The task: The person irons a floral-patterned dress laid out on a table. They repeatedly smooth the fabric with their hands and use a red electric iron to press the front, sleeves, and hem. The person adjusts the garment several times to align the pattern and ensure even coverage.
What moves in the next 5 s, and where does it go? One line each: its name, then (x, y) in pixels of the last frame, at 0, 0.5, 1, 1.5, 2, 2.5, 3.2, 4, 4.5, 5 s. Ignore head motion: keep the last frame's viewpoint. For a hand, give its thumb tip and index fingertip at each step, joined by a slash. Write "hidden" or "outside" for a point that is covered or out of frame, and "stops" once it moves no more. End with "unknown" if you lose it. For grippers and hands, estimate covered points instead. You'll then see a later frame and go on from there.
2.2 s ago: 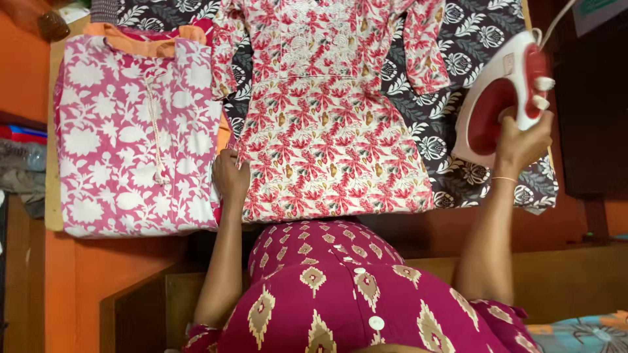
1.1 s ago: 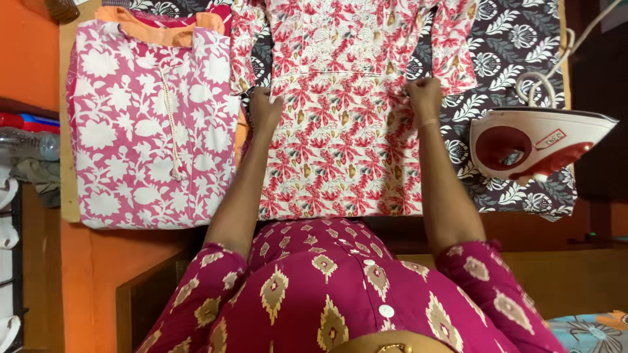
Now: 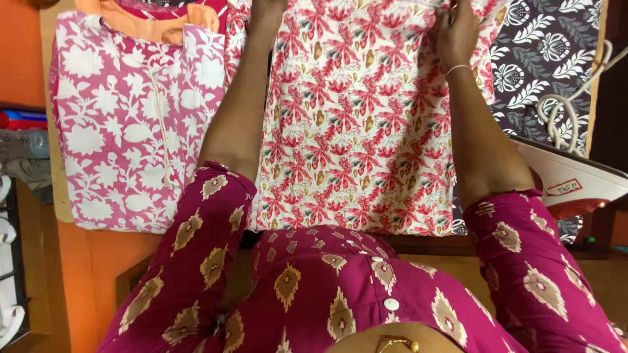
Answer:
red and white electric iron: (561, 180) (561, 180) (539, 164) (375, 210) (328, 154) (317, 168) (310, 175) (309, 170) (306, 220) (301, 241)
cream dress with red floral print: (358, 98) (353, 115) (359, 127) (354, 120) (370, 99) (364, 114) (377, 148) (360, 170) (339, 193) (330, 202)
left hand: (287, 1)/outside (269, 123)/(264, 109) (275, 137)/(259, 123) (268, 136)/(261, 134) (268, 140)/(256, 135) (274, 157)/(255, 152) (270, 168)/(260, 169) (273, 199)/(263, 199) (266, 205)/(255, 204) (255, 214)/(246, 215)
right hand: (445, 10)/(453, 5) (425, 162)/(429, 156) (514, 179)/(539, 174) (386, 199)/(408, 191) (327, 131)/(345, 124) (320, 144)/(338, 138) (316, 151)/(331, 138) (311, 146)/(328, 129) (314, 194)/(325, 180) (314, 225)/(309, 197)

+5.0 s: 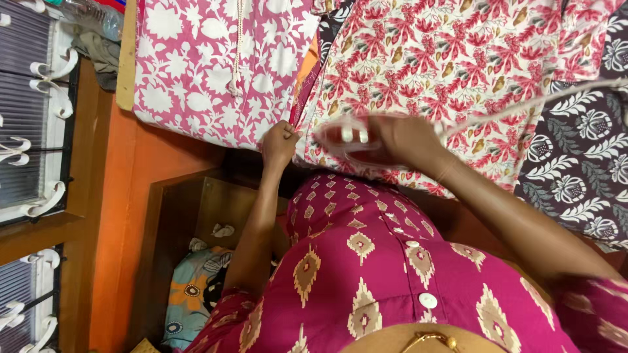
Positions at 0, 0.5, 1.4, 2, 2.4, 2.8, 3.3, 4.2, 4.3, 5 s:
red and white electric iron: (365, 142) (396, 78) (446, 85) (478, 163) (466, 167) (480, 162) (489, 163) (527, 150) (532, 135) (513, 98)
cream dress with red floral print: (442, 64) (481, 28) (481, 28) (481, 28) (586, 6) (559, 9) (523, 19) (478, 52) (472, 49) (431, 62)
left hand: (301, 134)/(292, 134) (334, 105)/(332, 87) (370, 105)/(358, 79) (428, 80)/(440, 64) (507, 120)/(525, 121) (496, 156)/(498, 158) (486, 167)/(498, 171) (518, 46)/(524, 33) (518, 42)/(526, 27) outside
right hand: (367, 148)/(368, 119) (397, 66)/(418, 55) (458, 70)/(481, 69) (482, 162)/(509, 168) (461, 176)/(486, 176) (467, 169)/(488, 168) (476, 169)/(496, 168) (527, 154)/(551, 167) (535, 135)/(558, 145) (519, 102)/(539, 106)

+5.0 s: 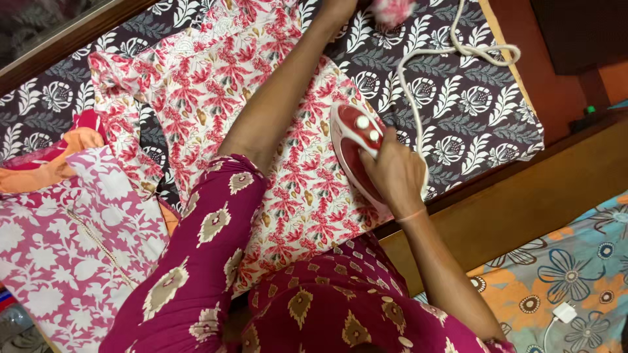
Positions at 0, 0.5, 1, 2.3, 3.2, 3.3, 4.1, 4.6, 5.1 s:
red and white electric iron: (361, 152) (328, 136) (326, 119) (293, 191) (252, 233) (255, 260) (201, 270) (341, 267) (429, 111)
cream dress with red floral print: (294, 147) (258, 147) stops
left hand: outside/(357, 2) (280, 112)/(271, 96) (288, 152)/(268, 133) (269, 161)/(249, 147) (229, 223)/(211, 214) (226, 224)/(209, 215) (210, 236)/(194, 228) (245, 200)/(228, 189) (273, 188)/(246, 179)
right hand: (367, 153)/(384, 143) (348, 118)/(366, 110) (353, 82)/(369, 73) (315, 127)/(326, 110) (280, 163)/(291, 145) (292, 184)/(304, 169) (229, 192)/(240, 178) (377, 206)/(390, 185) (446, 72)/(471, 58)

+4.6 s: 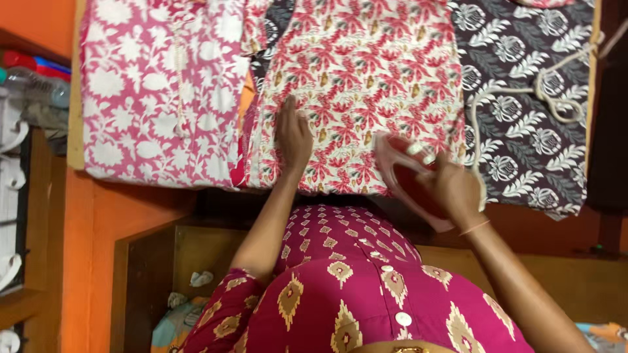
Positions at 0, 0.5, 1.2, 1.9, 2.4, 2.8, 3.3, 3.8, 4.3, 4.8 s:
red and white electric iron: (414, 179) (533, 102) (576, 79) (533, 45) stops
cream dress with red floral print: (363, 78) (363, 78) (363, 78) (361, 55) (384, 49) (369, 50) (347, 44) (348, 56) (351, 57) (346, 65)
left hand: (300, 114)/(290, 96) (328, 119)/(307, 98) (310, 83)/(297, 69) outside outside outside (255, 87)/(241, 76) (251, 83)/(245, 84) (245, 79)/(238, 83) (246, 127)/(240, 128)
right hand: (418, 176)/(437, 164) (532, 96)/(556, 96) (528, 111)/(565, 119) outside unknown

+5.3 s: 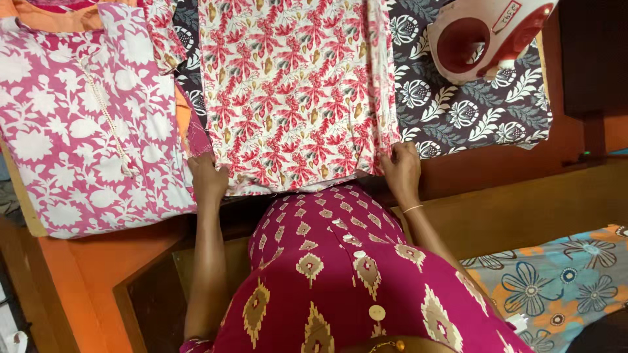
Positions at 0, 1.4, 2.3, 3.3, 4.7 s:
red and white electric iron: (488, 35) (488, 35) (488, 35) (488, 35) (392, 36)
cream dress with red floral print: (296, 78) (302, 72) (305, 49) (303, 3) (299, 51)
left hand: (226, 166)/(214, 163) (217, 190)/(214, 187) (352, 76)/(371, 63) outside (299, 60)/(281, 43)
right hand: (384, 155)/(393, 155) (408, 154)/(415, 159) (423, 120)/(430, 117) (418, 146)/(427, 150) (395, 41)/(416, 35)

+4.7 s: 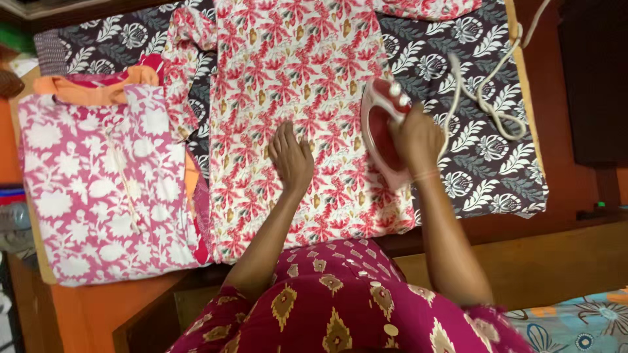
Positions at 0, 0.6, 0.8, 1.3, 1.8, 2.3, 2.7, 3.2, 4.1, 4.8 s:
red and white electric iron: (389, 130) (365, 134) (363, 107) (358, 128) (357, 199) (317, 172) (365, 217) (292, 174) (279, 152) (289, 152)
cream dress with red floral print: (302, 108) (302, 108) (302, 108) (302, 108) (302, 108) (325, 119) (320, 128) (325, 110) (318, 92) (330, 69)
left hand: (306, 136)/(290, 120) (300, 144)/(279, 126) (302, 145)/(281, 128) (292, 140)/(274, 125) (234, 210)/(214, 202) (243, 206)/(231, 208) (248, 220)/(236, 220) (244, 218)/(234, 222) (241, 218)/(232, 219) (241, 67)/(223, 46)
right hand: (393, 123)/(412, 119) (372, 127)/(383, 117) (366, 96)/(376, 84) (358, 120)/(364, 104) (364, 193)/(366, 174) (316, 171)/(324, 156) (374, 214)/(372, 202) (290, 171)/(295, 157) (264, 149)/(274, 136) (285, 143)/(295, 132)

